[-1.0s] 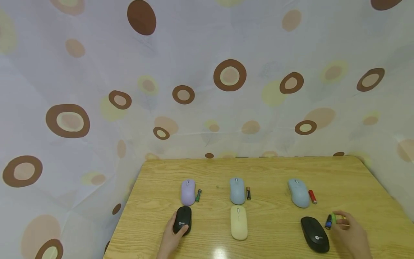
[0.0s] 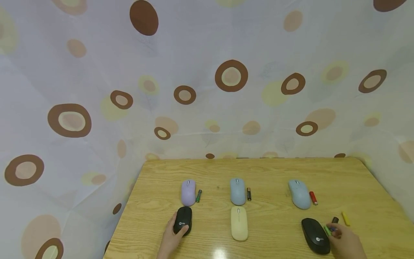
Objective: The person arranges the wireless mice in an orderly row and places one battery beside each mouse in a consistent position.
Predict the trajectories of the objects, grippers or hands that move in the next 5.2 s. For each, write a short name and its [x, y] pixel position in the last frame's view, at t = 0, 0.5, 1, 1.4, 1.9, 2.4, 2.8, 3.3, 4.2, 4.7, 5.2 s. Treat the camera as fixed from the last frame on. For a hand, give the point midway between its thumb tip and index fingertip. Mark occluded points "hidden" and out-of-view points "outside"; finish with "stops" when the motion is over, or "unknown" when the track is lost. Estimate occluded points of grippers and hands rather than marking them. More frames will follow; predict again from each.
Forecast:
blue and black battery: [334, 224] [334, 224] [334, 224] [334, 224] [335, 221] [333, 219] [333, 213] [310, 196] [261, 211] [255, 218] [253, 218]
right hand: [328, 228] [328, 228] [332, 222] [339, 210] [334, 216] [331, 216] [331, 208] [308, 192] [262, 206] [255, 213] [254, 214]

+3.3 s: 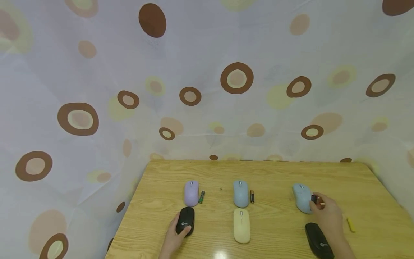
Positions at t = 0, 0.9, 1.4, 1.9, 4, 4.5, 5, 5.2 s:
blue and black battery: [314, 200] [264, 214] [257, 221] [256, 221] [255, 224] stops
right hand: [313, 196] [265, 209] [258, 216] [257, 216] [342, 199] [349, 217] unknown

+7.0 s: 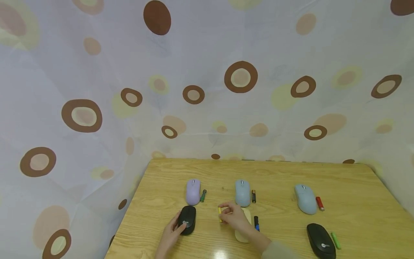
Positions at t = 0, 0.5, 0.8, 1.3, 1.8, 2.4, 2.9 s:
yellow battery: [220, 214] [204, 218] [201, 219] stops
right hand: [224, 208] [208, 213] stops

